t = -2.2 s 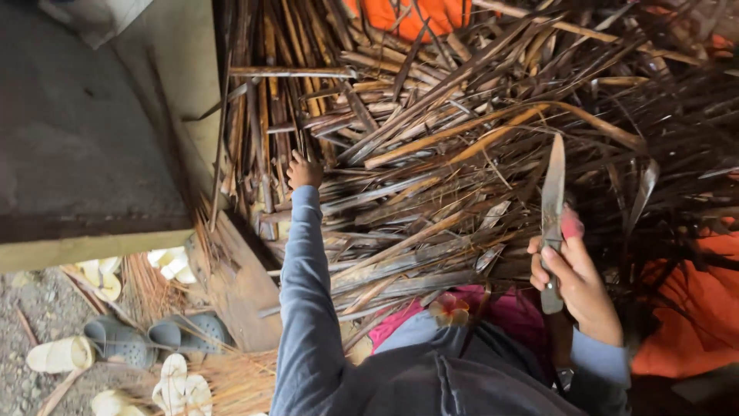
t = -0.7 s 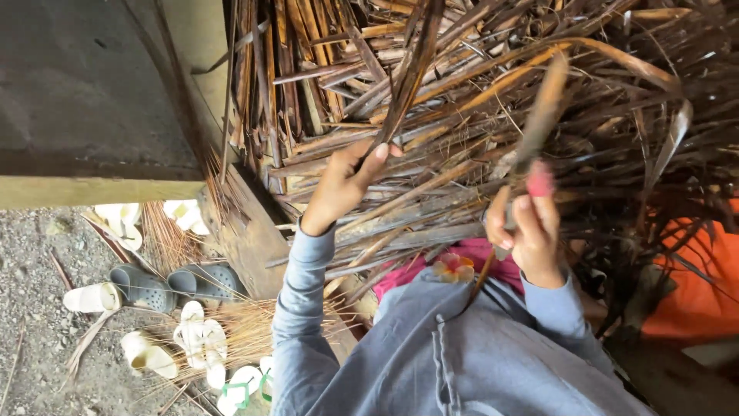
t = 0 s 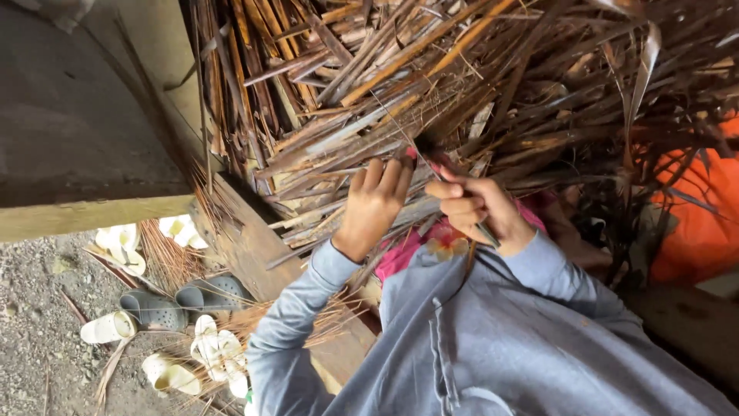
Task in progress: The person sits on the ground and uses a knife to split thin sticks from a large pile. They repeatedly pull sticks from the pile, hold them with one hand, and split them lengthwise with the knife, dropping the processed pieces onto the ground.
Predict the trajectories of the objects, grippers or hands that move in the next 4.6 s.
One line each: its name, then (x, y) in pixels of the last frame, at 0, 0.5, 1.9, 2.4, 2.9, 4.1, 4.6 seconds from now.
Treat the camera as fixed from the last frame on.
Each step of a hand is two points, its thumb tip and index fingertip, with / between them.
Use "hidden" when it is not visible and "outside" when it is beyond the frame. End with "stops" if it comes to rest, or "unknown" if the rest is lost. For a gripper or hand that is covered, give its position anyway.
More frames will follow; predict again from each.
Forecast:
knife with grey handle: (445, 185) (461, 106) (426, 157) (540, 62) (724, 39) (411, 176) (501, 100)
dry brown palm leaflet with thin midrib: (491, 75) (467, 96) (504, 73) (525, 65) (492, 108) (494, 91) (502, 118)
left hand: (397, 167)/(403, 162) (366, 190)/(372, 180) (400, 163)/(409, 163) (353, 207)/(359, 200) (234, 226)/(239, 221) (401, 175)/(407, 189) (394, 206)/(403, 212)
right hand: (445, 170)/(450, 183) (464, 121)/(459, 114) (442, 173)/(422, 155) (538, 77)/(533, 47) outside (431, 198)/(411, 166) (505, 124)/(486, 94)

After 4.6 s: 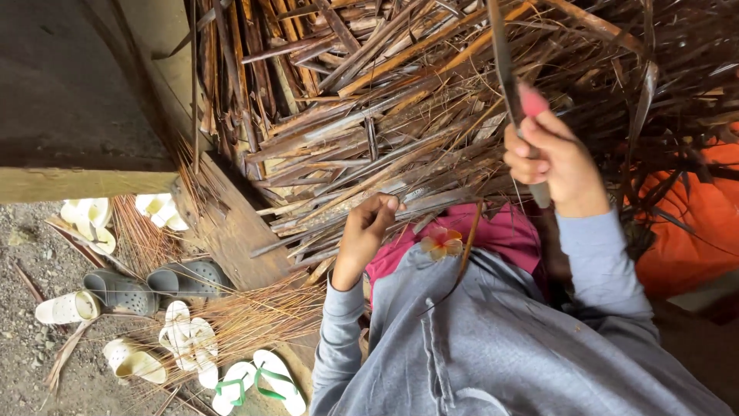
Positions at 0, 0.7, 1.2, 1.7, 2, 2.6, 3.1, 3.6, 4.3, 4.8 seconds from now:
knife with grey handle: (515, 104) (478, 129) (431, 177) (522, 97) (505, 119) (451, 157) (578, 98) (426, 178) (528, 112) (626, 85)
dry brown palm leaflet with thin midrib: (514, 121) (496, 117) (508, 120) (492, 125) (492, 125) (501, 120) (469, 130) (512, 109) (480, 126) (469, 136)
left hand: (395, 201)/(404, 208) (392, 210)/(402, 219) (387, 213)/(391, 214) (335, 229)/(339, 219) (368, 205)/(372, 203) (374, 202)/(377, 210) (328, 220)/(336, 221) (378, 206)/(388, 208) (309, 233)/(318, 230) (268, 260)/(277, 256)
right hand: (517, 128)/(500, 97) (493, 148)/(477, 108) (449, 191)/(428, 167) (528, 123)/(515, 73) (509, 143)/(494, 112) (466, 180)/(450, 142) (569, 113)/(578, 60) (445, 201)/(428, 167) (534, 136)/(522, 89) (638, 86)/(652, 32)

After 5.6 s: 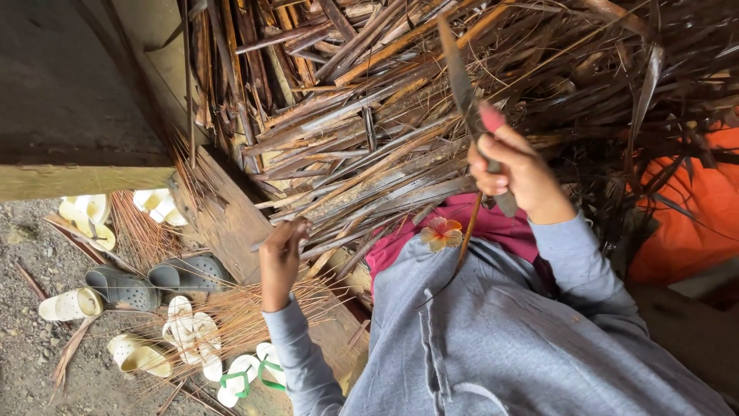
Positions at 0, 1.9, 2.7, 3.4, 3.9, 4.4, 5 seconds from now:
knife with grey handle: (472, 116) outside (442, 138) (456, 146) (420, 179) (599, 74) (419, 163)
dry brown palm leaflet with thin midrib: (473, 113) (474, 138) (552, 111) (498, 103) (505, 101) (493, 107) (520, 106)
right hand: (483, 141)/(472, 105) outside (460, 169)/(443, 132) (472, 173)/(451, 138) (443, 202)/(420, 161) (578, 81)/(582, 44) (448, 181)/(427, 163)

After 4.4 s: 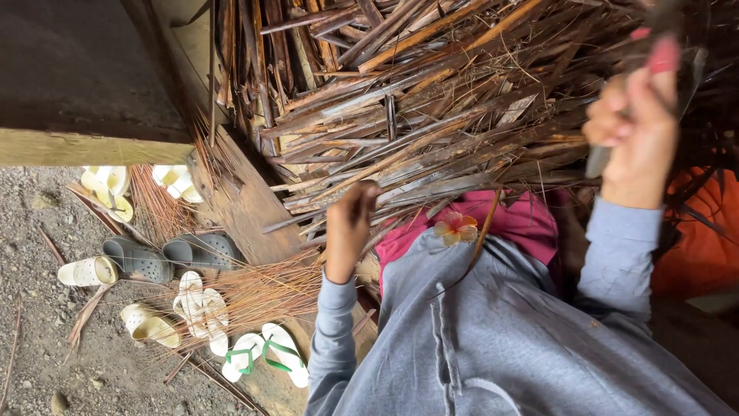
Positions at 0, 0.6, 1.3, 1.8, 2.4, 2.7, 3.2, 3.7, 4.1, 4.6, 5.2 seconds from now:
knife with grey handle: (637, 75) (437, 157) (459, 153) (619, 112) (527, 111) (512, 127) (483, 130) (449, 161) (455, 169) (437, 174) (416, 195)
dry brown palm leaflet with thin midrib: (520, 104) (549, 104) (569, 138) (314, 255) hidden hidden hidden hidden hidden hidden hidden
reddish-brown dry palm leaflet: hidden hidden hidden hidden hidden hidden (237, 13) (119, 81) (265, 51) (219, 97) (533, 88)
narrow dark brown palm leaflet: hidden hidden hidden hidden hidden hidden (224, 2) (148, 72) (248, 51) (270, 74) (270, 74)
left hand: (377, 193)/(386, 191) (423, 175)/(432, 176) (404, 191)/(411, 194) (226, 293)/(238, 284) (293, 96)/(287, 98) (295, 77)/(278, 66) (229, 95)/(241, 92) (167, 165)/(178, 155) (244, 108)/(248, 108) (258, 175)/(262, 164) (402, 190)/(399, 203)
right hand: (614, 81)/(622, 42) (465, 177)/(445, 157) (467, 176)/(457, 159) (634, 100)/(628, 79) (529, 134)/(522, 103) (515, 146)/(513, 119) (489, 151)/(484, 115) (461, 184)/(449, 149) (465, 190)/(456, 156) (453, 197)/(439, 162) (432, 218)/(418, 180)

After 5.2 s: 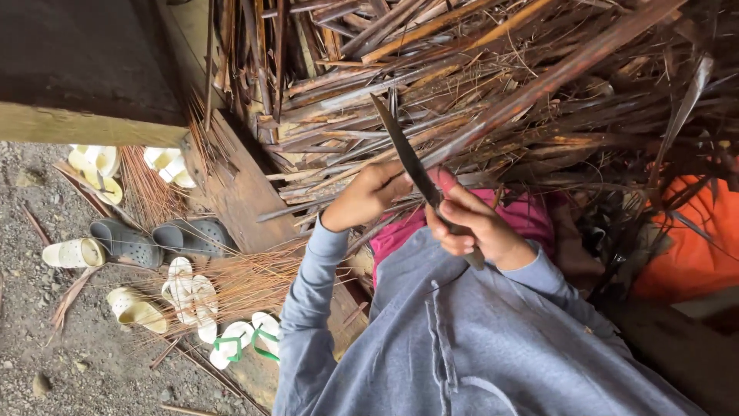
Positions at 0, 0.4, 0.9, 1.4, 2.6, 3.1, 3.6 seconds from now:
knife with grey handle: (425, 185) (447, 169) (443, 163) (436, 167) (686, 51) hidden hidden
reddish-brown dry palm leaflet: (554, 79) (559, 77) (560, 76) (521, 70) (520, 88) (527, 158) (537, 178)
left hand: (413, 178)/(409, 192) (416, 156)/(420, 144) (419, 164)/(427, 148) (422, 178)/(417, 183) (288, 153)/(303, 148) (222, 164)/(230, 159) (303, 174)/(309, 165)
right hand: (441, 208)/(427, 169) (465, 180)/(460, 191) (459, 177)/(466, 191) (455, 187)/(433, 167) (703, 18)/(713, 31) unknown

